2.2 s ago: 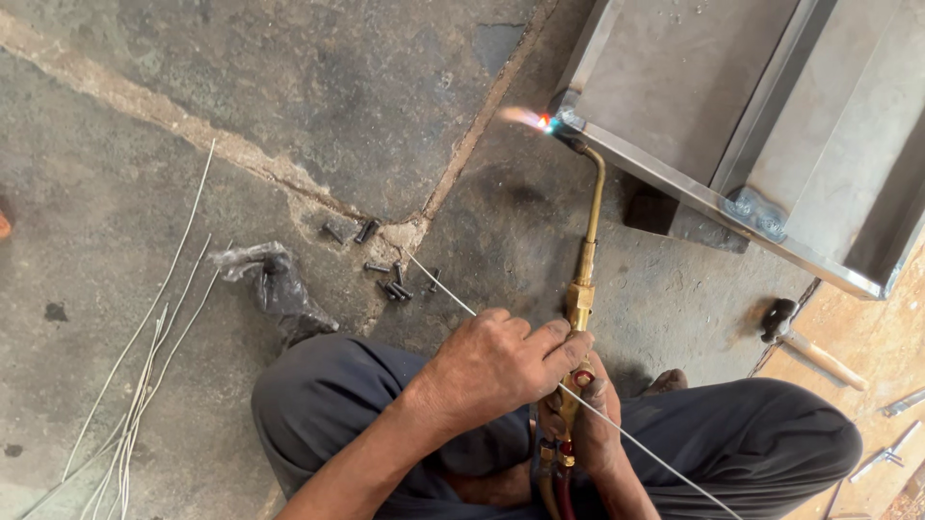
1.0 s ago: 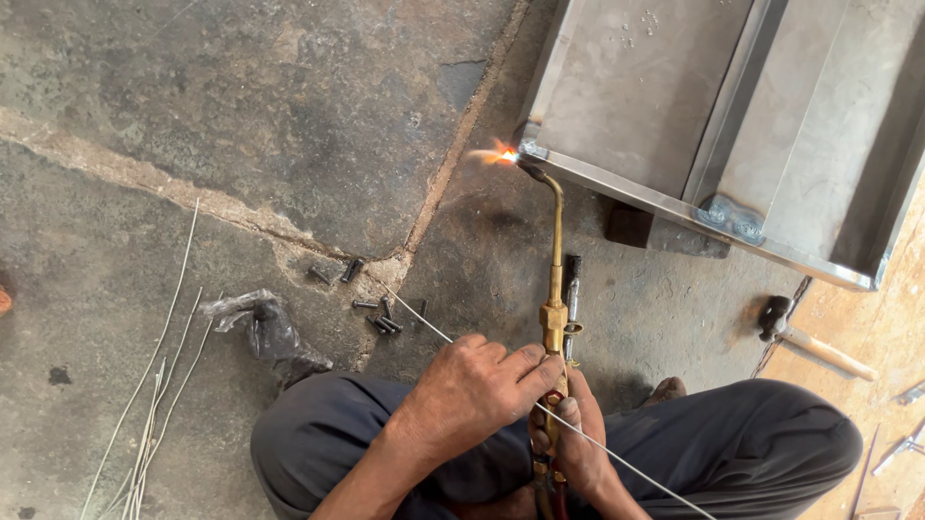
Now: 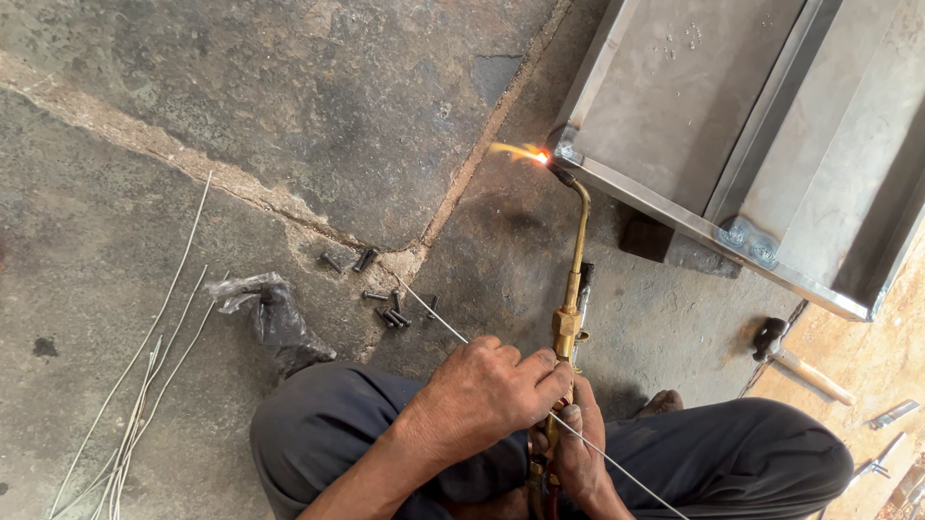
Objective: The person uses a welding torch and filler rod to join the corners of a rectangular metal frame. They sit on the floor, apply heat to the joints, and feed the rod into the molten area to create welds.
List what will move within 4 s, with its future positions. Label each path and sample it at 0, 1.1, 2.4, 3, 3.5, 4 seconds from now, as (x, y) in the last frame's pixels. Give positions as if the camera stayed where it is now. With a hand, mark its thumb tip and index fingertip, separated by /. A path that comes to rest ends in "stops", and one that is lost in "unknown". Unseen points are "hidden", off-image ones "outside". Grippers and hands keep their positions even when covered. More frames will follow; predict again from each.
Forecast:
brass welding torch: (567, 326) (571, 329) (568, 327) outside outside outside
thin metal filler rod: (546, 410) (543, 410) (563, 421) outside outside outside
left hand: (548, 386)/(554, 369) (549, 389)/(557, 370) (549, 390)/(565, 380) outside outside outside
right hand: (572, 407)/(544, 384) (576, 410)/(546, 384) (593, 404)/(559, 380) (447, 398)/(458, 361) (487, 351)/(493, 340) unknown

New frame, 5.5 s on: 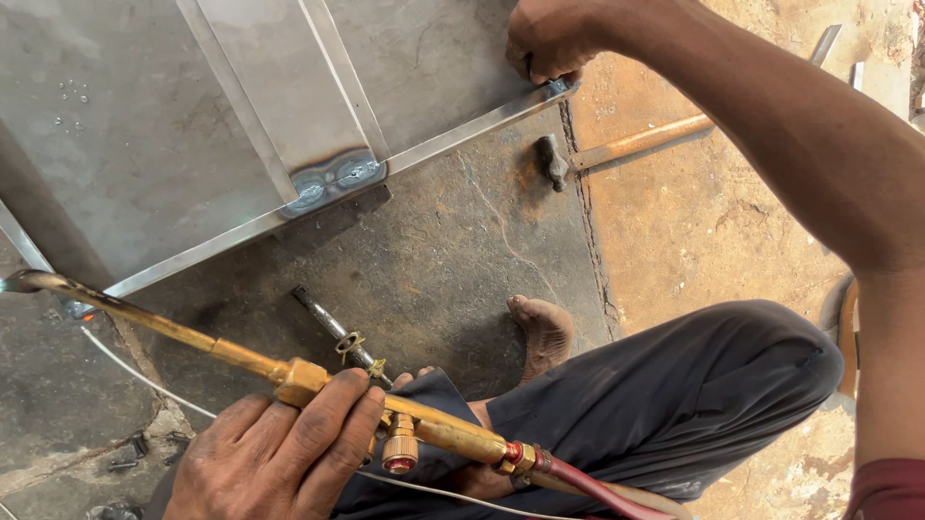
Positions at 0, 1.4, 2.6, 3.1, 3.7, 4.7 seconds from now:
brass welding torch: (301, 383) (307, 367) (302, 387) (357, 489) (625, 392) (670, 361)
thin metal filler rod: (340, 465) (332, 443) (372, 480) outside (688, 504) (668, 377)
left hand: (343, 426)/(371, 386) (345, 413)/(374, 374) (346, 426)/(372, 393) (410, 513)/(437, 491) (653, 443)/(687, 429) (629, 352)/(660, 317)
right hand: (545, 63)/(557, 73) (527, 93)/(542, 91) (547, 100)/(560, 83) (754, 255)/(751, 250) (745, 461)/(614, 407) (724, 373)/(642, 370)

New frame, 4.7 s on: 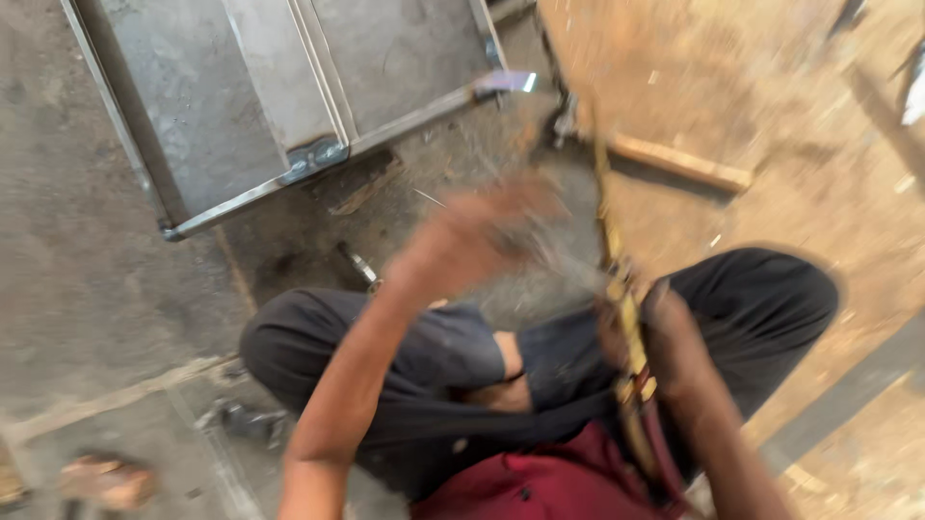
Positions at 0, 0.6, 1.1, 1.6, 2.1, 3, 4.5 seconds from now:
brass welding torch: (617, 277) (590, 213) (582, 214) (586, 210) (585, 209) (571, 206) (566, 207)
thin metal filler rod: (571, 267) (662, 269) (646, 272) (531, 221) (652, 252) (300, 133) (297, 136)
left hand: (535, 245)/(555, 210) (591, 273)/(611, 242) (585, 276)/(603, 249) (519, 196)/(528, 191) (579, 274)/(593, 235) (352, 115)/(351, 101) (337, 113)/(331, 99)
right hand: (661, 281)/(600, 293) (654, 270)/(594, 278) (637, 262)/(589, 284) (641, 259)/(582, 259) (641, 265)/(588, 273) (621, 254)/(577, 258) (618, 254)/(569, 251)

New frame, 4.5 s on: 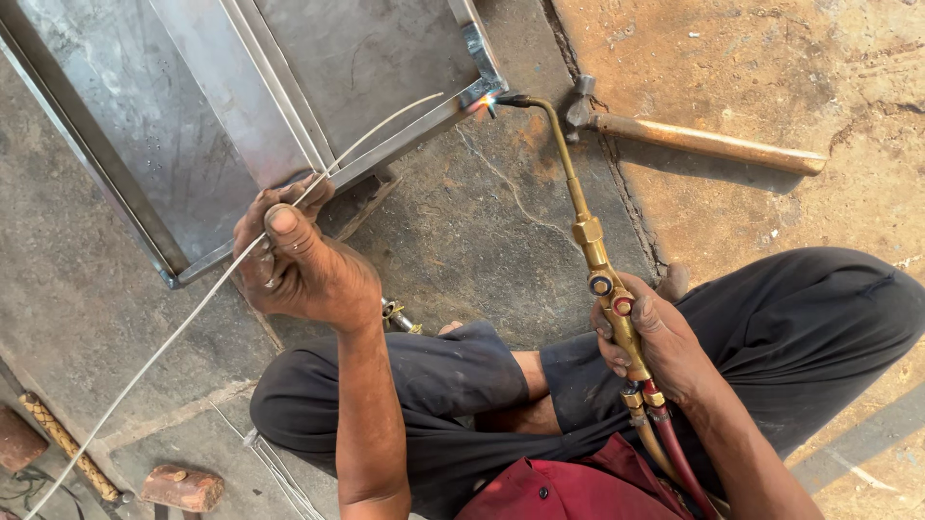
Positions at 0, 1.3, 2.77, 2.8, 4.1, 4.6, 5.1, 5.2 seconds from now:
thin metal filler rod: (243, 256) (292, 256) (299, 269) (299, 269) (298, 274) (303, 272) (294, 261) (290, 259)
left hand: (284, 218)/(277, 193) (363, 188)/(352, 169) (377, 196)/(365, 175) (377, 196)/(365, 175) (382, 195)/(369, 175) (385, 194)/(372, 174) (353, 211)/(341, 191) (342, 211)/(332, 191)

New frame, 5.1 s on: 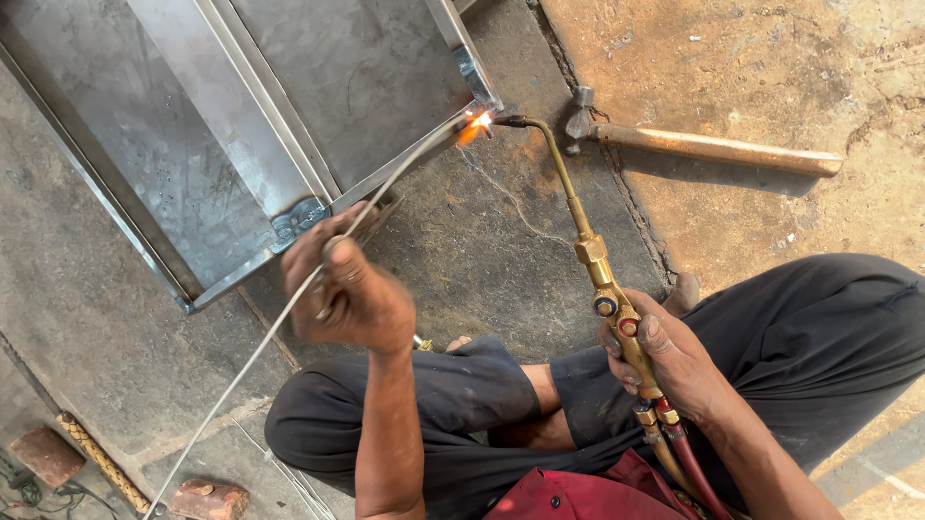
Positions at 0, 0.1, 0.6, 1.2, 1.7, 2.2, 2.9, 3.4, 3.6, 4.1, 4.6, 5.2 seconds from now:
thin metal filler rod: (292, 302) (288, 300) (288, 301) (293, 308) (292, 309) (299, 305) (314, 304) (312, 305) (311, 306) (317, 304) stops
left hand: (348, 248)/(336, 229) (337, 249)/(327, 228) (357, 225)/(356, 210) (362, 239)/(351, 220) (374, 226)/(363, 208) (377, 222)/(366, 204) (385, 222)/(374, 203) stops

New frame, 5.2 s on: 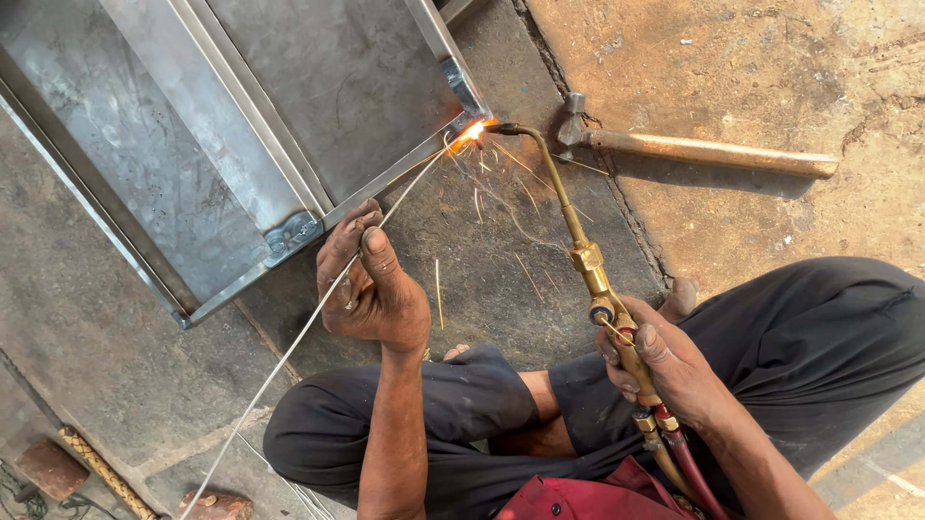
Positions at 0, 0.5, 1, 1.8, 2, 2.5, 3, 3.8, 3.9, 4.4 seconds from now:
brass welding torch: (587, 259) (583, 261) (584, 260) (582, 262) (582, 261) (711, 269) (653, 318) (636, 297) (638, 294) (585, 268)
thin metal filler rod: (309, 322) (345, 335) (364, 336) (369, 332) (357, 329) (418, 309) (601, 407) (158, 363) (148, 367) (294, 328)
left hand: (378, 241)/(362, 228) (409, 241)/(392, 237) (418, 246)/(402, 242) (419, 247)/(405, 242) (412, 247)/(398, 242) (434, 286)/(448, 277) (647, 437)/(664, 386) (271, 357)/(281, 309) (182, 377)/(207, 314) (333, 286)/(312, 270)
right hand: (653, 328)/(596, 304) (649, 331)/(594, 303) (650, 330)/(595, 304) (647, 331)/(594, 303) (650, 331)/(598, 305) (767, 285)/(700, 273) (744, 330)/(667, 314) (687, 365)/(640, 368) (691, 373)/(636, 356) (655, 341)/(594, 320)

